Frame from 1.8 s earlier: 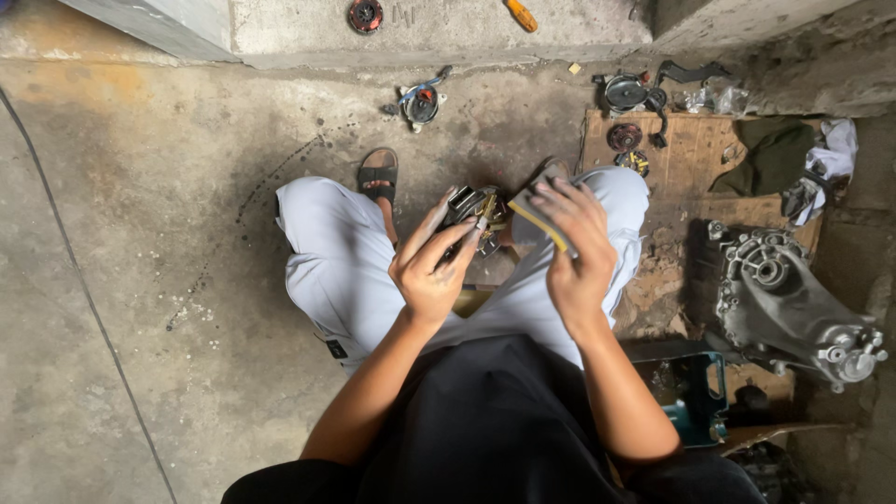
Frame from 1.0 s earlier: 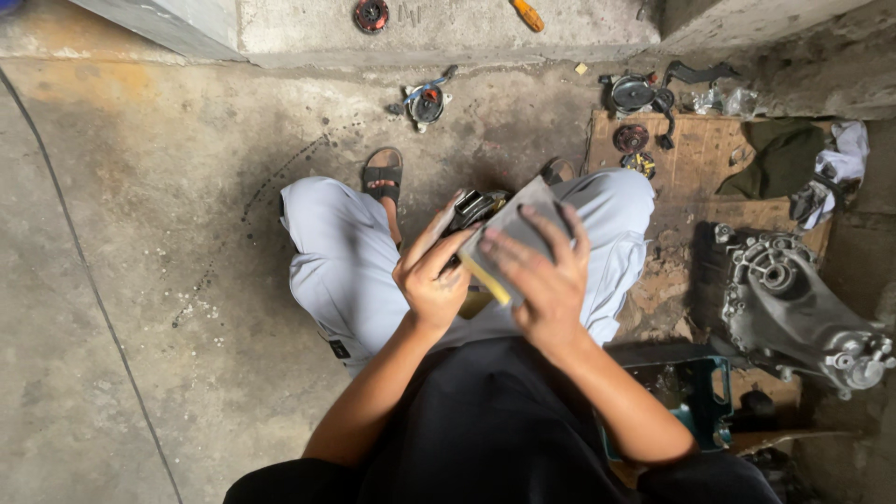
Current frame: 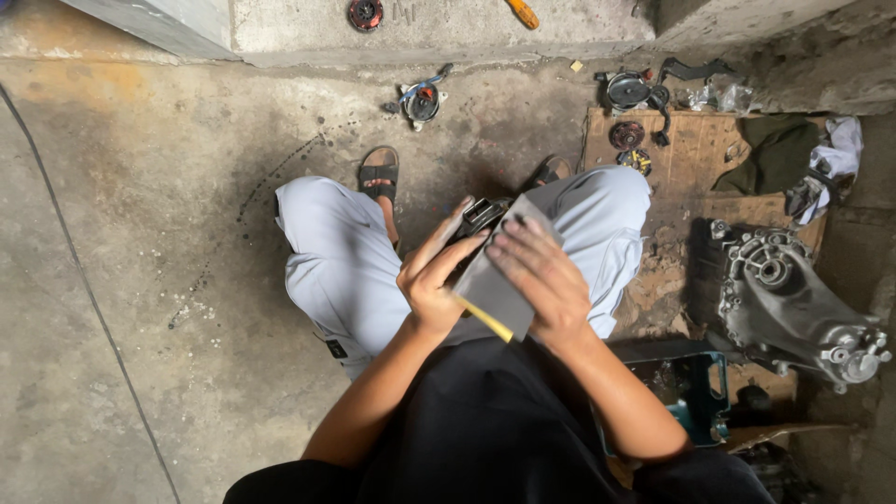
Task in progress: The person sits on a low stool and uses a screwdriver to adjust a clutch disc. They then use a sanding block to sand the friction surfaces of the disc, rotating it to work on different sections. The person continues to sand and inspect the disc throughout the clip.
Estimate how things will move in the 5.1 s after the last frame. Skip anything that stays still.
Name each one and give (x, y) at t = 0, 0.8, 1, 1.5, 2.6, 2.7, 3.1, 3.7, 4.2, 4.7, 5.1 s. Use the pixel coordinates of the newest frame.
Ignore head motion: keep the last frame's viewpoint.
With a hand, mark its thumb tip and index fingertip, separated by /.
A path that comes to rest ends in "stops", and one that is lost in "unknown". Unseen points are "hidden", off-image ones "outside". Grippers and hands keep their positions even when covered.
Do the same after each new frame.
folded gray and yellow sandpaper: (504, 273) (502, 272) (504, 273) (487, 284) (503, 284) (489, 293) (487, 291) (488, 288) (480, 297) (499, 277) (499, 276)
right hand: (500, 277)/(494, 247) (496, 277)/(496, 245) (495, 277)/(494, 245) (483, 284)/(481, 254) (499, 269)/(501, 238) (494, 279)/(487, 251) (487, 272)/(485, 244) (490, 273)/(489, 241) (482, 284)/(477, 257) (491, 273)/(494, 236) (492, 268)/(493, 234)

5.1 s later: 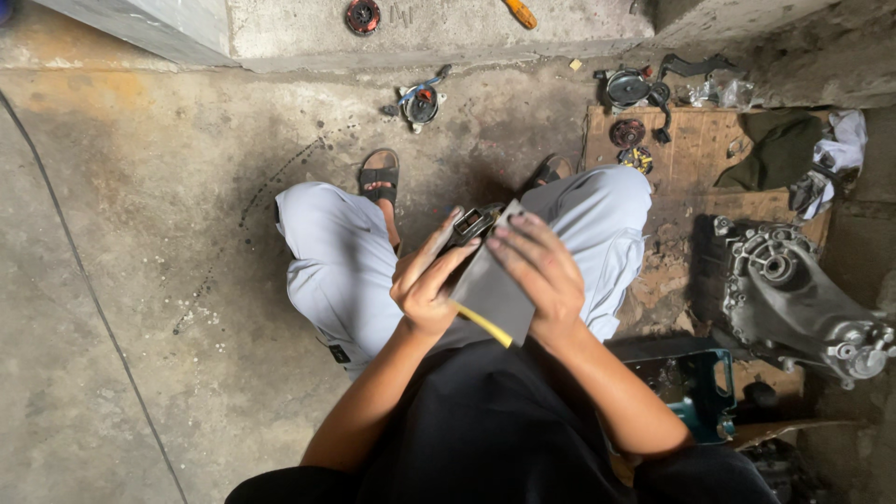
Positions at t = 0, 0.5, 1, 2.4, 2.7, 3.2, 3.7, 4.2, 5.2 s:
folded gray and yellow sandpaper: (500, 280) (485, 285) (479, 292) (486, 279) (479, 290) (491, 274) (485, 280) (478, 295) (485, 297)
right hand: (492, 272)/(493, 238) (486, 275)/(484, 244) (482, 279)/(477, 250) (487, 272)/(487, 238) (482, 276)/(479, 244) (486, 270)/(484, 233) (486, 271)/(486, 236) (484, 280)/(478, 252) (486, 281)/(484, 253)

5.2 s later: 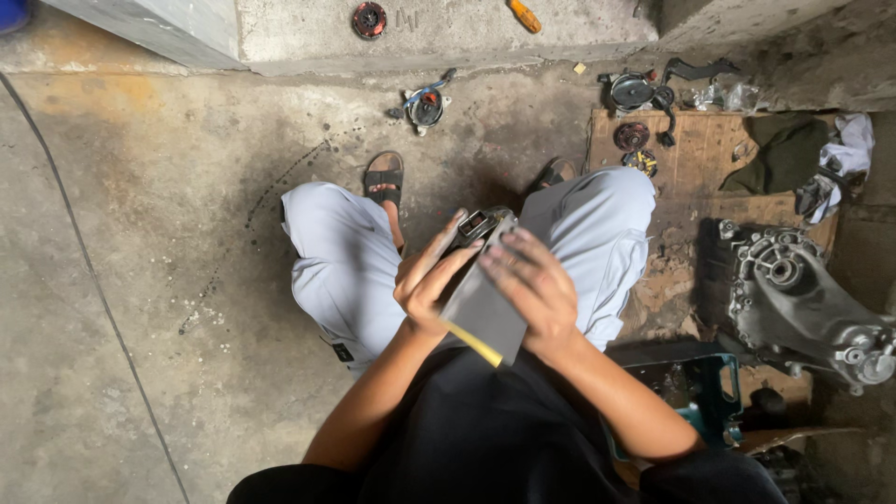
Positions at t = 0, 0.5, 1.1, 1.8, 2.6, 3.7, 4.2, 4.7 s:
folded gray and yellow sandpaper: (489, 295) (491, 285) (488, 293) (500, 283) (490, 285) (497, 283) (484, 302) (662, 201)
right hand: (490, 280)/(487, 252) (484, 280)/(485, 247) (487, 284)/(484, 254) (483, 285)/(492, 248) (483, 283)/(484, 249) (485, 282)/(490, 247) (477, 284)/(478, 256) (640, 202)/(702, 160)

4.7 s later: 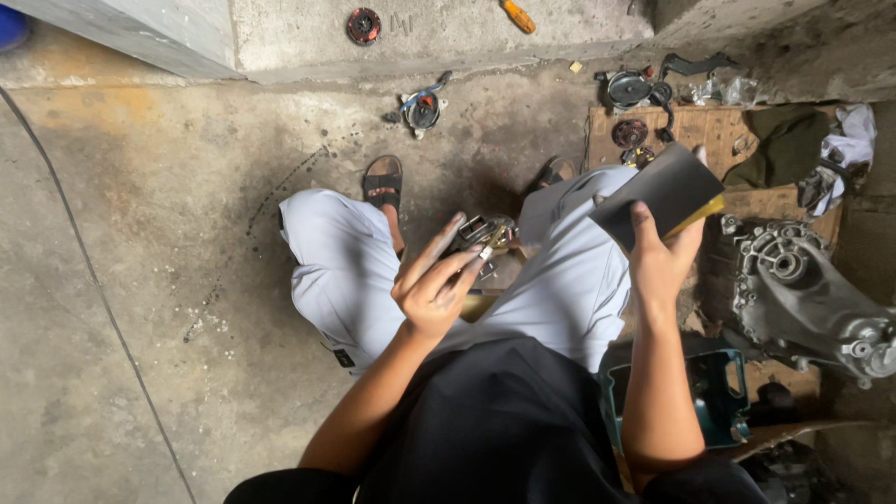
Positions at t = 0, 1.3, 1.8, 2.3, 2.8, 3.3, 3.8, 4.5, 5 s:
folded gray and yellow sandpaper: (659, 200) (565, 228) (566, 234) (562, 237) (564, 234) (565, 231) (559, 231) stops
left hand: (480, 253)/(472, 244) (491, 266)/(472, 246) (486, 264)/(468, 250) (491, 263)/(472, 245) (489, 258)/(475, 244) (477, 261)/(468, 254) (475, 261)/(465, 255) (472, 265)/(464, 260) (470, 266)/(460, 263)
right hand: (638, 202)/(698, 158) (515, 262)/(514, 245) (508, 263)/(505, 242) (506, 258)/(515, 240) (506, 255)/(506, 235) (503, 262)/(507, 243) (501, 264)/(502, 245) stops

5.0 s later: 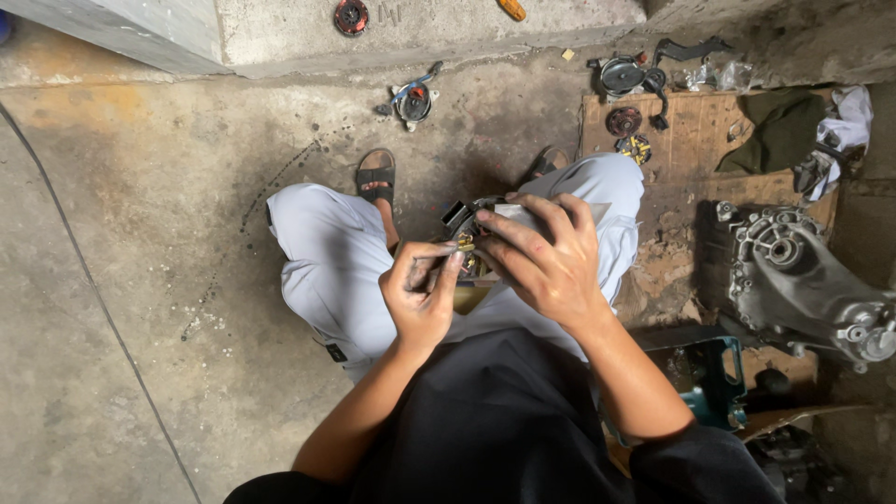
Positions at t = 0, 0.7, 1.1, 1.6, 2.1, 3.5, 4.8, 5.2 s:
round black disc with brass brush holders: (469, 238) (472, 240) (474, 238) (468, 234) (479, 247) (520, 276) (524, 294) (510, 276)
folded gray and yellow sandpaper: (540, 220) (530, 222) (532, 221) (534, 218) (538, 228) (593, 288) (588, 324) (577, 299)
left hand: (459, 255)/(449, 252) (457, 255)/(449, 252) (459, 253)/(450, 250) (465, 262)/(466, 236) (449, 265)/(451, 250) (473, 279)/(474, 269) (491, 288)/(499, 275) (471, 280)/(497, 267)
right hand: (488, 254)/(487, 237) (486, 258)/(485, 240) (485, 254)/(488, 236) (485, 259)/(487, 237) (496, 263)/(497, 241) (575, 286)/(559, 273) (540, 323)/(546, 317) (522, 314)/(528, 300)

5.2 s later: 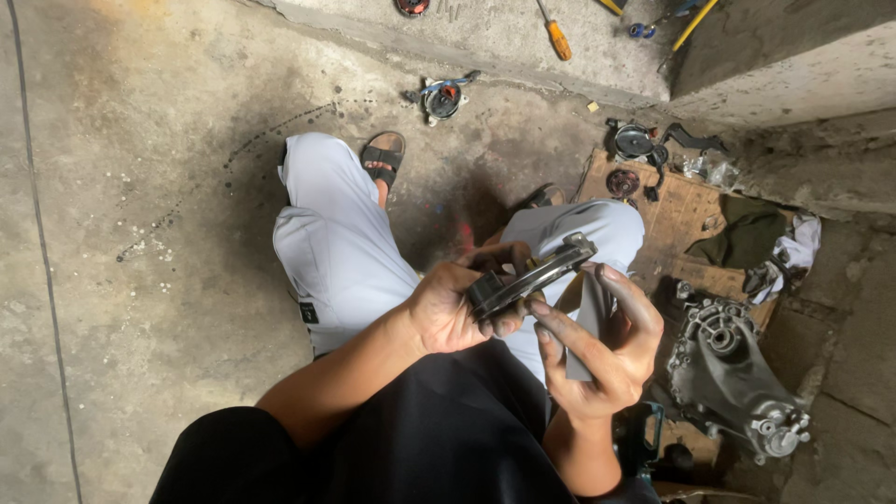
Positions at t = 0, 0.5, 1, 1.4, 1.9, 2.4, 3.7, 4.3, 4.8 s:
round black disc with brass brush holders: (531, 280) (534, 293) (528, 251) (512, 249) (505, 246) (511, 277) (455, 61) (459, 44) (472, 51)
folded gray and yellow sandpaper: (589, 319) (590, 321) (607, 290) (571, 258) (558, 247) (545, 237) (509, 51) (509, 18) (509, 18)
orange-handled screwdriver: (552, 27) (552, 27) (552, 27) (552, 27) (552, 27) (552, 27) (552, 27) (557, 9) (589, 87)
left hand: (492, 273)/(517, 269) (508, 279)/(511, 270) (494, 263)/(492, 254) (488, 264)/(486, 255) (486, 261)/(485, 252) (487, 249)/(480, 239) (449, 77)/(442, 62) (450, 59)/(447, 41) (460, 59)/(458, 40)
right hand: (531, 319)/(543, 307) (539, 323)/(548, 315) (551, 287)/(566, 271) (518, 264)/(529, 249) (520, 272)/(526, 251) (519, 271)/(523, 250) (499, 46)/(503, 19) (557, 1)/outside (599, 81)/(605, 65)

